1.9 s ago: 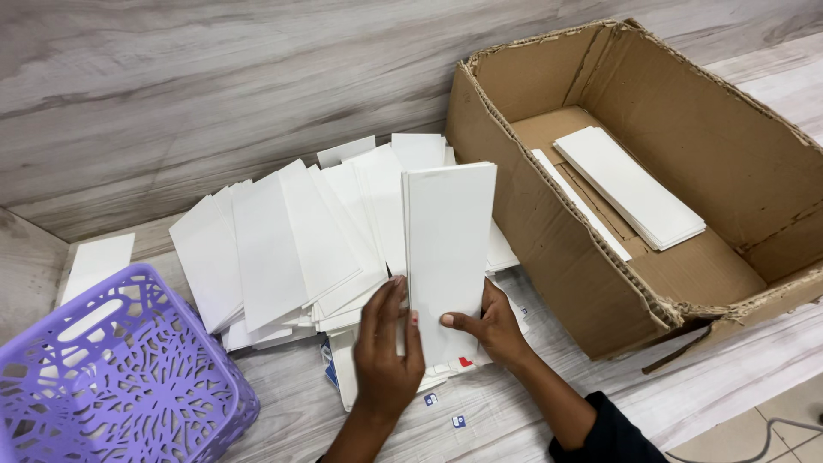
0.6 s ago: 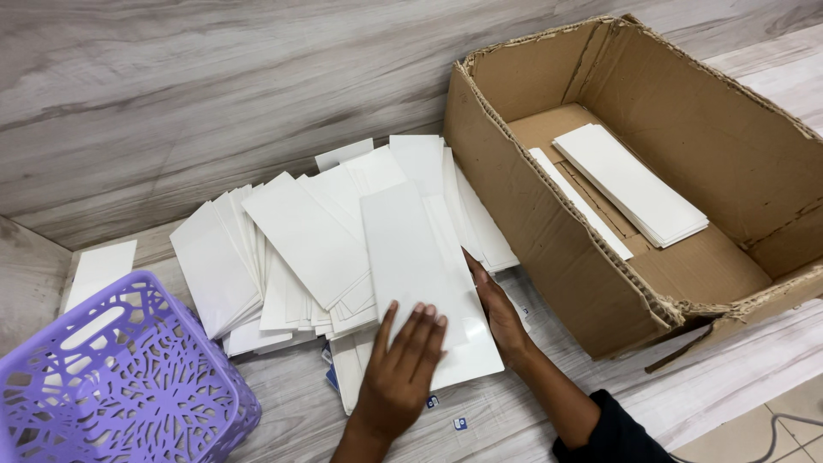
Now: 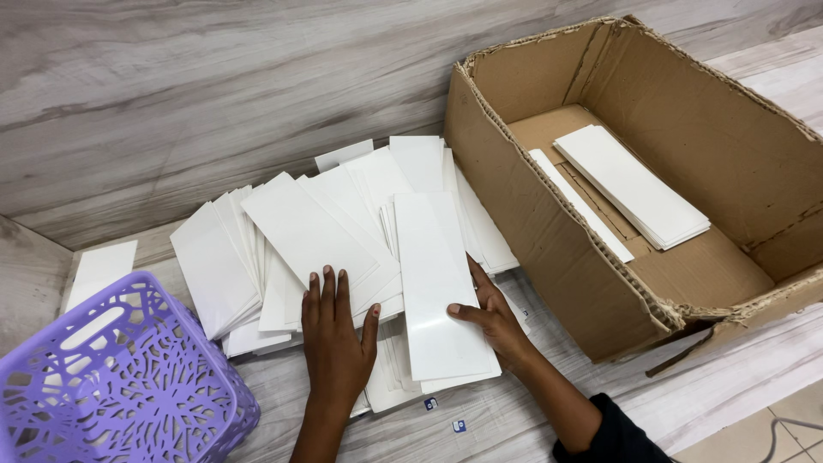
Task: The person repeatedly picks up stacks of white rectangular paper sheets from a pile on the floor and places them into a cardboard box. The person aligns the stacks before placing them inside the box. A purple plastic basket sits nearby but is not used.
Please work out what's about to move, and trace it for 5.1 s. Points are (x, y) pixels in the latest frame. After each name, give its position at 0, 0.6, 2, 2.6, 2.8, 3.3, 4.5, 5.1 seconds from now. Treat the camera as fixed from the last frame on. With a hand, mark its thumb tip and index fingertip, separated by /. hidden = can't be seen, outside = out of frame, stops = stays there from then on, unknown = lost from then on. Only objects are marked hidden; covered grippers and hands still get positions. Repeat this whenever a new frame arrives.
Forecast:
stack of white paper sheets: (441, 286) (451, 285) (452, 289) (455, 290) (456, 289) (454, 293) (463, 270) (466, 248)
left hand: (376, 305)/(340, 271) (377, 328)/(355, 295) (421, 341)/(408, 313) (387, 329)/(353, 293) (374, 326)/(357, 299) (459, 371)/(453, 344) (390, 321)/(355, 285) (369, 318)/(359, 291)
right hand: (445, 313)/(464, 256) (461, 306)/(468, 247) (457, 304)/(468, 252) (466, 307)/(471, 254) (465, 305)/(472, 251) (468, 287)/(466, 252) (480, 296)/(473, 255) (465, 303)/(486, 250)

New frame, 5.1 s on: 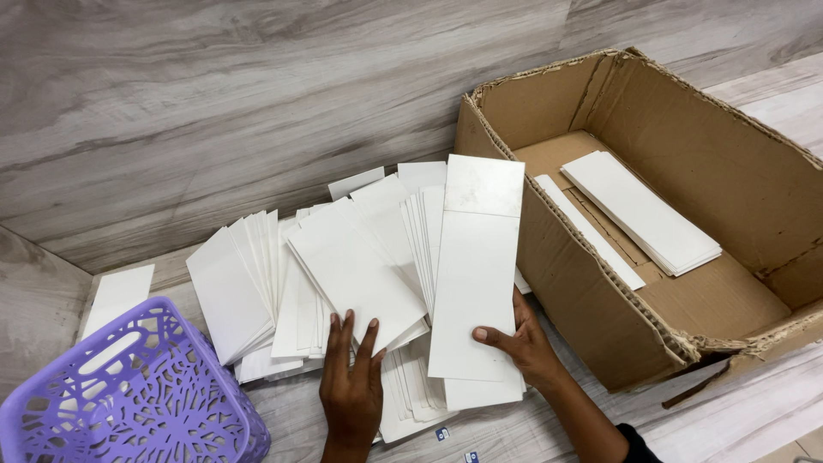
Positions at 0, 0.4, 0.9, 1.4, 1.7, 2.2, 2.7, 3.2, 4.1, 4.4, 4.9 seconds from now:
stack of white paper sheets: (476, 277) (485, 273) (456, 284) (490, 354) (489, 349) (469, 337) (437, 281) (465, 129) (579, 171) (568, 190) (558, 213)
left hand: (380, 348)/(371, 320) (325, 362)/(323, 339) (429, 372)/(410, 334) (449, 385)/(417, 341) (454, 389)/(424, 344) (450, 393)/(414, 358) (462, 386)/(421, 331) (528, 266)/(479, 211) (641, 260)/(622, 272) (626, 247)/(617, 250) (594, 254)/(596, 251)
right hand: (476, 332)/(496, 278) (476, 328)/(495, 285) (483, 325)/(485, 294) (470, 380)/(477, 330) (467, 381)/(478, 338) (453, 382)/(465, 345) (430, 381)/(487, 296) (453, 239)/(512, 162) (572, 203)/(611, 195) (568, 217)/(599, 208) (563, 235)/(580, 227)

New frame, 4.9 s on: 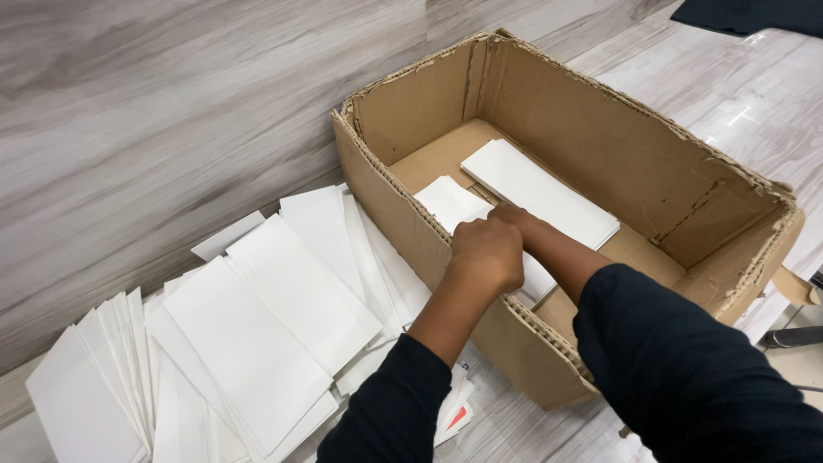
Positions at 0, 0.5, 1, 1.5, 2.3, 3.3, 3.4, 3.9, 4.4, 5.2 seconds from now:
stack of white paper sheets: (463, 216) (464, 221) (499, 256) stops
stack of white paper sheets: hidden hidden hidden (232, 376) (247, 365) (254, 360) (268, 363) (376, 395) (377, 383) (394, 380)
left hand: (497, 273)/(499, 268) (500, 276)/(499, 273) (498, 250)/(501, 238) (349, 421)/(316, 382) (334, 431)/(289, 406) (299, 436)/(295, 408) (324, 452)/(322, 426) (353, 448)/(330, 411) (319, 437)/(293, 395) outside/(333, 446)
right hand: (471, 242)/(488, 227) (478, 235)/(491, 221) (450, 172)/(479, 111) (375, 361)/(368, 340) (384, 379)/(368, 385) (388, 375)/(365, 389) (388, 379)/(361, 379) (413, 356)/(349, 363) (414, 346)/(349, 362) (420, 353)/(377, 352)

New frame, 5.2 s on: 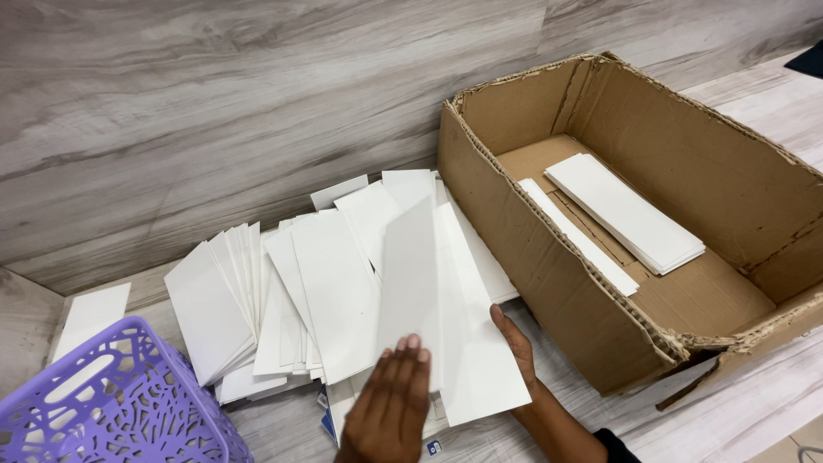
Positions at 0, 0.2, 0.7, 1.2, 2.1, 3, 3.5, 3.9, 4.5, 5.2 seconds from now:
stack of white paper sheets: (469, 322) (456, 315) (479, 310) (472, 313) (465, 311) (440, 329) (433, 321) (493, 320) (453, 309) (452, 317)
left hand: (434, 384)/(420, 350) (496, 418)/(496, 387) (380, 369)/(369, 314) (361, 362)/(369, 317) (488, 414)/(487, 378) (460, 399)/(462, 368) (430, 370)/(379, 321) (435, 380)/(413, 334) (404, 351)/(369, 308) (363, 353)/(368, 319)
right hand: (495, 305)/(450, 305) (492, 311)/(437, 307) (509, 302)/(443, 293) (501, 303)/(435, 303) (493, 316)/(435, 307) (489, 312)/(451, 315) (463, 362)/(452, 330) (453, 374)/(455, 336) (456, 343)/(466, 295) (460, 331)/(468, 293)

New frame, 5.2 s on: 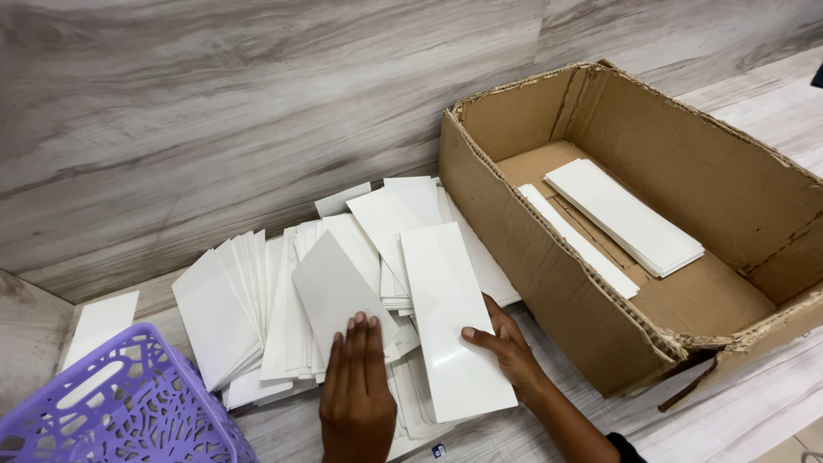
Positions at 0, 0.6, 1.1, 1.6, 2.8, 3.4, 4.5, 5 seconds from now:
stack of white paper sheets: (455, 319) (455, 309) (479, 293) (476, 295) (438, 345) (421, 234) (587, 177) (570, 235)
left hand: (368, 355)/(372, 321) (446, 385)/(452, 370) (446, 325)/(410, 272) (376, 342)/(393, 285) (426, 387)/(389, 352) (440, 329)/(401, 281) (575, 223)/(577, 224) (576, 232)/(572, 217)
right hand: (463, 332)/(471, 296) (487, 325)/(473, 293) (508, 314)/(497, 301) (501, 316)/(494, 301) (449, 383)/(453, 335) (419, 316)/(452, 245) (574, 209)/(604, 203) (557, 257)/(558, 242)

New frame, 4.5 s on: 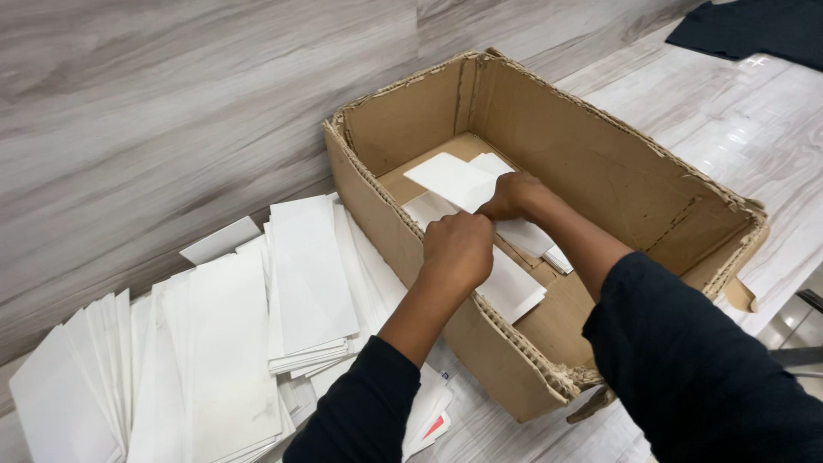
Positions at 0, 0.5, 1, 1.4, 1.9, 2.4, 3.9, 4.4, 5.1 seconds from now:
stack of white paper sheets: (473, 195) (473, 252) (470, 253) (469, 253) (470, 254) (476, 266) stops
white paper sheet: (312, 273) (312, 273) (312, 273) (312, 273) (312, 273) (312, 273) (322, 300) (300, 358) (267, 390)
white paper sheet: hidden hidden hidden hidden hidden hidden hidden (277, 290) (312, 344)
left hand: (472, 244)/(474, 243) (474, 252)/(469, 235) (473, 257)/(468, 235) (483, 260)/(472, 248) (484, 260)/(475, 240) (473, 228)/(476, 208) (253, 462)/(216, 427) (208, 421)/(224, 380) (222, 435)/(205, 393)
right hand: (477, 219)/(506, 208) (471, 268)/(472, 249) (460, 279)/(449, 264) (463, 268)/(453, 259) (457, 265)/(444, 252) (463, 230)/(472, 210) (346, 404)/(327, 361) (322, 436)/(300, 416) (332, 421)/(316, 377)

